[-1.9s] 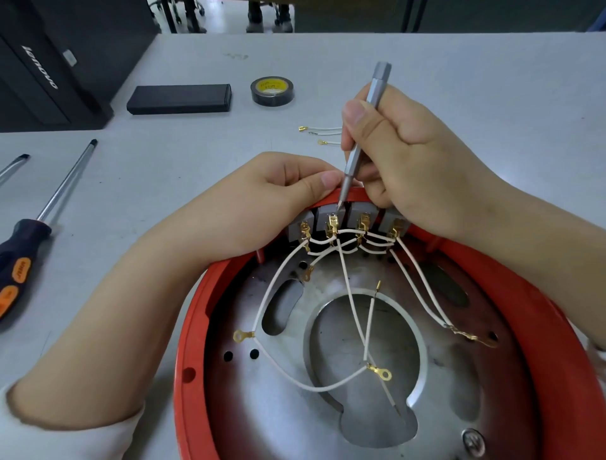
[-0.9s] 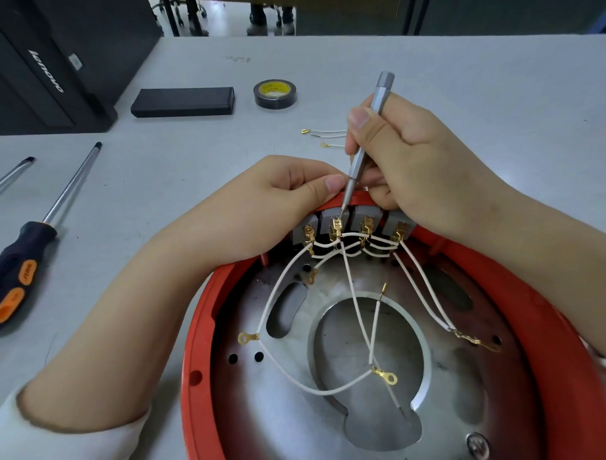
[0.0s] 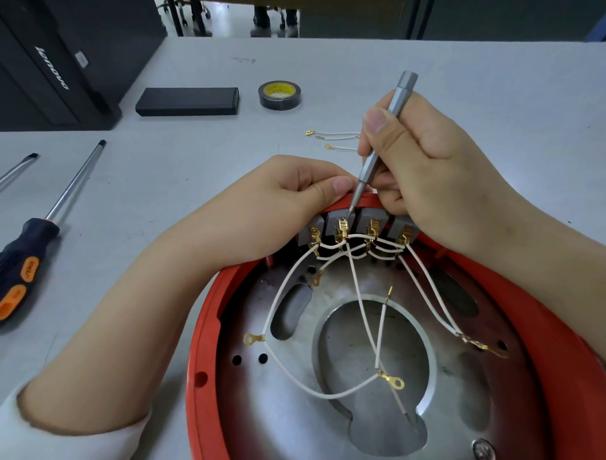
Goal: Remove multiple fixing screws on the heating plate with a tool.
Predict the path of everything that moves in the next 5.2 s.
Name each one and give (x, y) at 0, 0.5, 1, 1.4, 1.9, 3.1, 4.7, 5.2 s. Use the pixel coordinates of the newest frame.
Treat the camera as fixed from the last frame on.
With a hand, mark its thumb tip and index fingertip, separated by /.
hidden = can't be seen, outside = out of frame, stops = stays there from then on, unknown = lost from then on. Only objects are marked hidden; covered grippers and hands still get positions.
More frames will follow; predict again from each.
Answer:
silver precision screwdriver: (380, 143) (370, 146) (392, 146) (426, 148) (459, 125) (393, 151) (438, 175) (433, 176)
red-rimmed electric cooker body with wiring: (401, 372) (401, 371) (403, 374) (419, 377) (406, 333) (429, 366) (417, 372) (417, 374)
left hand: (347, 181)/(372, 202) (346, 181)/(364, 206) (334, 179)/(359, 193) (341, 194)/(373, 204) (288, 177)/(320, 185) (344, 192)/(370, 194) (354, 186)/(386, 192) (355, 187)/(384, 191)
right hand: (360, 105)/(359, 146) (347, 109)/(348, 149) (377, 107)/(370, 146) (421, 105)/(410, 146) (404, 137)/(439, 131) (357, 105)/(389, 153) (371, 157)/(436, 175) (364, 157)/(430, 180)

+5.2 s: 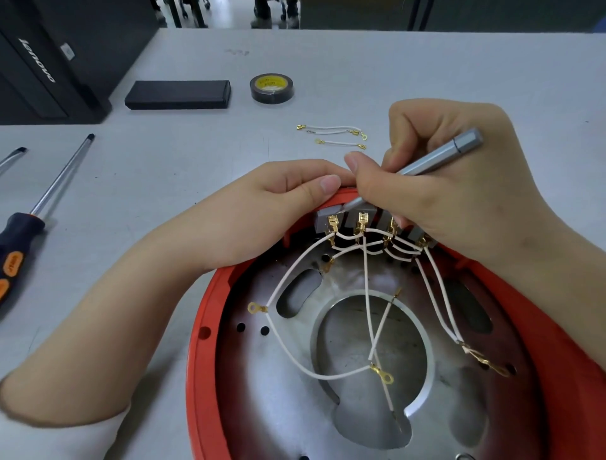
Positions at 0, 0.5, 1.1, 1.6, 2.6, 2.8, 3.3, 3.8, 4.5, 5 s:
silver precision screwdriver: (409, 173) (391, 150) (396, 161) (410, 171) (410, 173) (409, 173) (407, 170) (375, 147) (365, 134) (364, 138)
right hand: (340, 153)/(406, 176) (344, 161)/(396, 157) (327, 156)/(365, 169) (349, 157)/(406, 174) (348, 160)/(401, 177) (346, 162)/(399, 179) (353, 161)/(402, 179) (347, 166)/(382, 152) (332, 114)/(367, 142) (330, 120)/(366, 141)

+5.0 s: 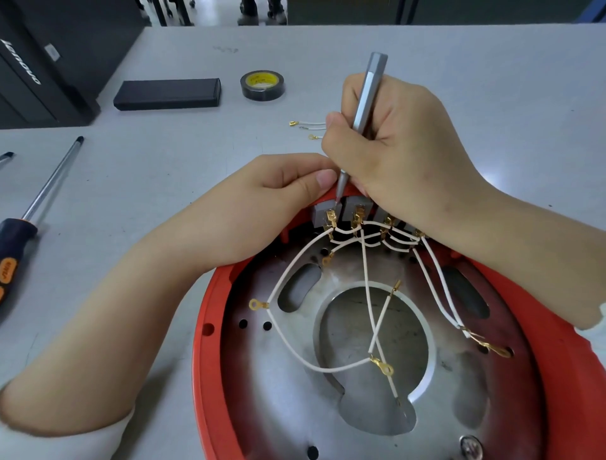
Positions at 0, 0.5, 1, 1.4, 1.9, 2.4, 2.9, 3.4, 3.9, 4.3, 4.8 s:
silver precision screwdriver: (358, 131) (354, 133) (354, 135) (354, 135) (342, 134) (352, 134) (344, 134) (365, 120) (394, 149) stops
left hand: (330, 175)/(365, 181) (331, 174)/(364, 181) (333, 173)/(368, 185) (333, 174)/(367, 188) (328, 174)/(355, 187) (333, 172)/(369, 182) (328, 172)/(353, 188) (334, 174)/(364, 183) (324, 173)/(363, 179) stops
right hand: (324, 114)/(361, 134) (323, 130)/(364, 137) (319, 127)/(348, 147) (318, 126)/(354, 145) (310, 134)/(352, 139) (316, 126)/(348, 146) (310, 134)/(350, 143) (320, 113)/(364, 137) (335, 141)/(387, 159) (338, 152)/(385, 165) (343, 160)/(388, 163)

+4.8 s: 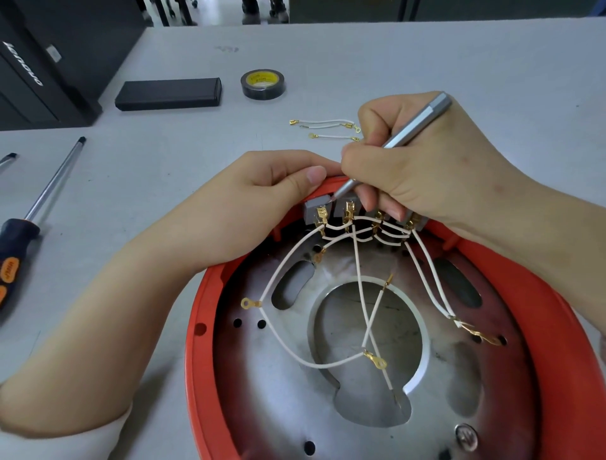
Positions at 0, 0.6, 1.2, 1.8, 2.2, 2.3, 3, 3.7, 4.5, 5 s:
silver precision screwdriver: (389, 148) (401, 167) (394, 183) (391, 190) (391, 190) (391, 190) (390, 188) (391, 188) (387, 177) (374, 159)
red-rimmed electric cooker body with wiring: (389, 355) (378, 351) (374, 355) (373, 356) (374, 356) (374, 355) stops
left hand: (324, 170)/(361, 173) (317, 172)/(348, 175) (314, 172)/(344, 175) (314, 171)/(342, 174) (314, 172)/(343, 173) (314, 172)/(343, 173) (316, 171)/(345, 174) (314, 171)/(345, 173) (314, 171)/(346, 175) (315, 168)/(345, 180)
right hand: (341, 158)/(385, 160) (379, 185)/(372, 180) (361, 183)/(360, 181) (361, 189)/(369, 193) (361, 189)/(371, 195) (360, 187)/(373, 195) (360, 187)/(373, 193) (364, 187)/(374, 192) (336, 169)/(376, 180) (347, 148)/(388, 157)

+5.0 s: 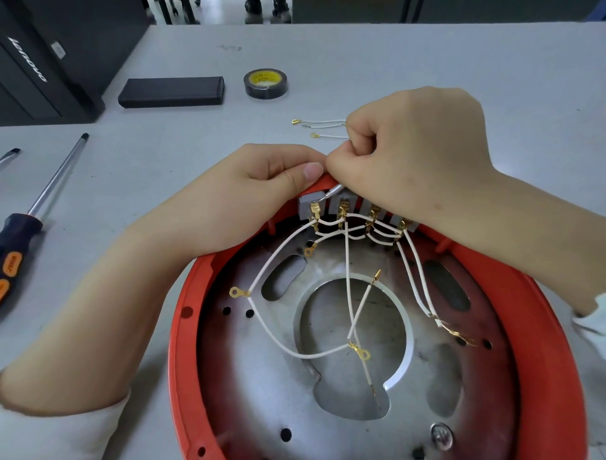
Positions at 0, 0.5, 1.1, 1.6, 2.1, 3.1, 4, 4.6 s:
silver precision screwdriver: (376, 159) (371, 160) (375, 157) (369, 158) (370, 154) (360, 91) (346, 133) (345, 131)
right hand: (350, 148)/(390, 157) (343, 141)/(380, 151) (350, 138)/(383, 150) (345, 147)/(383, 152) (344, 136)/(380, 152) (360, 61)/(344, 88) (277, 136)/(328, 159) (290, 114)/(333, 153)

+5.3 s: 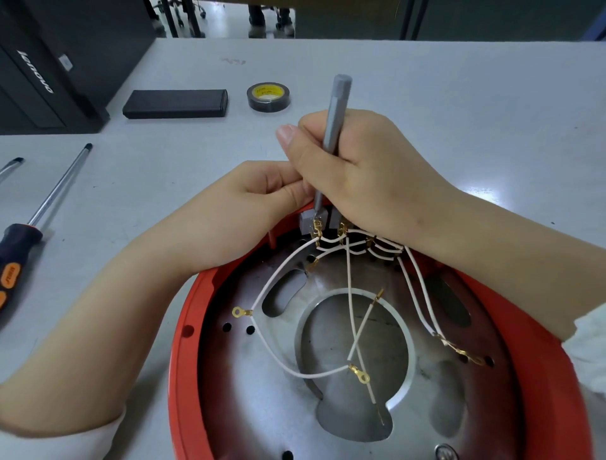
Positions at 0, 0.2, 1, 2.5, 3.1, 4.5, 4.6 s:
silver precision screwdriver: (329, 146) (333, 145) (339, 147) (344, 149) (330, 153) (380, 223) (379, 227)
red-rimmed electric cooker body with wiring: (377, 366) (376, 366) (376, 366) (375, 366) (375, 365) (387, 377) (413, 383)
left hand: (327, 179)/(350, 200) (325, 180)/(353, 197) (323, 181)/(353, 198) (325, 181)/(357, 194) (324, 187)/(351, 201) (270, 213)/(293, 206) (291, 201)/(285, 234)
right hand: (282, 126)/(321, 175) (283, 120)/(317, 175) (291, 121)/(321, 174) (295, 121)/(339, 170) (290, 140)/(327, 182) (327, 226)/(362, 232) (325, 239)/(351, 242)

